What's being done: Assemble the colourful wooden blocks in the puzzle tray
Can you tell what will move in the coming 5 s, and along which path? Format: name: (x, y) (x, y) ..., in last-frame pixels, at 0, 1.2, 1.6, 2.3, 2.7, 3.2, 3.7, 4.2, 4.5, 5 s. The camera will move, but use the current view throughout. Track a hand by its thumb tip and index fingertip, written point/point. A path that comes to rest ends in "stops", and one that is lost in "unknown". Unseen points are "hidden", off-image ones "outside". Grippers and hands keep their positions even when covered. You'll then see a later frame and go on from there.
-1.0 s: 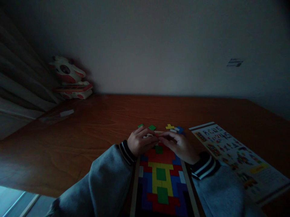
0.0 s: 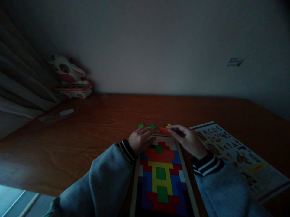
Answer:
orange wooden block: (164, 130) (160, 137) (148, 123) (145, 121) (145, 121) (150, 126) (148, 136) hidden hidden hidden
yellow wooden block: (169, 125) (169, 125) (169, 126) (156, 133) (146, 140) stops
left hand: (155, 138)/(158, 132) (159, 143)/(161, 137) (146, 122)/(146, 125) (144, 120)/(144, 123) (143, 120)/(144, 123) (149, 126)/(148, 122) (147, 127)/(145, 125) (149, 133)/(149, 128) (149, 135)/(148, 129) (148, 137)/(148, 131)
right hand: (169, 131)/(168, 130) (163, 140)/(161, 138) (170, 127)/(172, 122) (157, 131)/(156, 131) (149, 139)/(149, 139) (154, 129)/(154, 125) (152, 135)/(149, 134) (151, 137)/(151, 136) (151, 138)/(151, 137) (150, 141)/(152, 137)

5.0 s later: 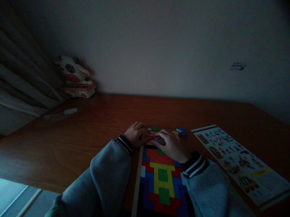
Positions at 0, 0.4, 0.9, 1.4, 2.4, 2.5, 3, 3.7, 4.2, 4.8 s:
blue wooden block: (182, 130) (182, 130) (182, 130) hidden hidden hidden (182, 129) (184, 127) (182, 128) (175, 134)
green square block: (143, 128) (143, 128) (143, 128) (143, 128) (143, 128) (143, 128) (143, 128) (146, 132) stops
left hand: (150, 138)/(150, 132) (150, 139)/(151, 133) (151, 141)/(152, 134) (151, 143)/(151, 136) (142, 129)/(143, 126) (142, 128)/(142, 127) (142, 127)/(143, 125) (148, 133)/(149, 131) stops
right hand: (152, 142)/(154, 138) (151, 146)/(153, 137) (153, 142)/(153, 138) (166, 137)/(167, 133) (171, 130)/(167, 128) (168, 132)/(164, 129) (181, 131)/(178, 128) (180, 129)/(180, 127) (181, 127)/(182, 124) (177, 132)/(173, 133)

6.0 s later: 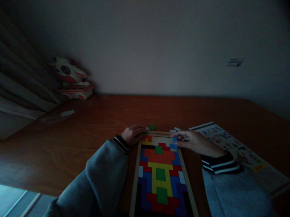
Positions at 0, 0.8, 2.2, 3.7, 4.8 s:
green square block: (145, 133) (146, 132) hidden (156, 143) (156, 143)
purple wooden block: hidden hidden hidden (185, 129) (179, 125)
left hand: (146, 135)/(148, 132) (148, 134)/(149, 131) (157, 153)/(163, 150) (151, 135)/(154, 132) (153, 128)/(154, 124)
right hand: (174, 143)/(171, 138) (172, 146)/(171, 144) (174, 133)/(173, 136) (186, 128)/(186, 132) (180, 125)/(178, 121)

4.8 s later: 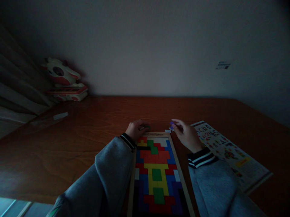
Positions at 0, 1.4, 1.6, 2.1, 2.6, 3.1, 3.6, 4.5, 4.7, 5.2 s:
green square block: (146, 128) (159, 137) (164, 140) (164, 144) stops
purple wooden block: (173, 125) hidden hidden hidden hidden (173, 130) (174, 131) (159, 130) (158, 133) (160, 133)
left hand: (148, 129)/(149, 125) (156, 132)/(156, 132) (156, 131)/(155, 133) (156, 133)/(156, 134) (156, 134)/(156, 134) (159, 145)/(159, 137) (157, 137)/(158, 135) (159, 142)/(158, 135) (159, 140)/(158, 135) (154, 131)/(155, 131)
right hand: (174, 125)/(171, 121) (162, 136)/(160, 136) (166, 137)/(164, 138) (163, 141)/(163, 141) (170, 131)/(169, 132) (172, 132)/(173, 131) (174, 133)/(176, 131) (160, 133)/(157, 128) (160, 133)/(155, 129) (163, 131)/(160, 129)

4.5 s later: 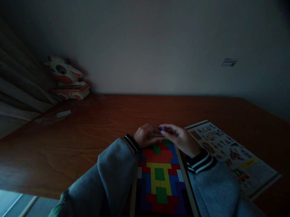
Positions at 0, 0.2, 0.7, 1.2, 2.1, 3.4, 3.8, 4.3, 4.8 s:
purple wooden block: (162, 128) (161, 131) (162, 131) (162, 138) stops
small white block: (173, 127) (173, 127) (173, 127) (173, 127) (174, 128) (169, 133) (168, 138) stops
left hand: (162, 141)/(161, 134) (161, 139)/(160, 133) (157, 129)/(158, 129) (154, 127)/(155, 127) (149, 126)/(151, 125) (145, 128)/(147, 125) (144, 127)/(146, 125) (143, 125)/(144, 124) (142, 123)/(141, 124)
right hand: (163, 132)/(160, 127) (163, 131)/(157, 128) (165, 130)/(163, 127) (163, 134)/(161, 136) (173, 128)/(171, 126) (171, 131)/(169, 132) (168, 135)/(169, 134) (172, 129)/(170, 127) (174, 128)/(173, 129)

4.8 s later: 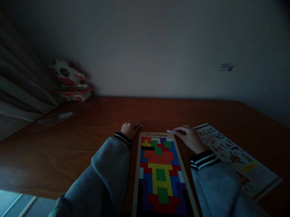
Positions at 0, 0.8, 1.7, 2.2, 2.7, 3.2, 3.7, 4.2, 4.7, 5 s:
small white block: (141, 126) (158, 141) stops
small white block: (170, 131) (169, 132) (171, 129) (175, 130) (157, 139) (154, 140) stops
left hand: (142, 126)/(142, 126) (155, 139)/(156, 140) (155, 137)/(156, 136) (155, 138)/(156, 137) (152, 134)/(153, 133) (151, 134)/(154, 132) (151, 134)/(154, 132) (150, 130)/(152, 130) (138, 129)/(140, 128) (134, 142)/(137, 137)
right hand: (174, 131)/(173, 132) (173, 131)/(173, 133) (176, 134)/(169, 129) (177, 128)/(174, 129) (159, 144)/(157, 144) (158, 140)/(157, 135) (160, 138)/(158, 135) (158, 137)/(158, 133) (172, 134)/(166, 132) (179, 141)/(171, 137)

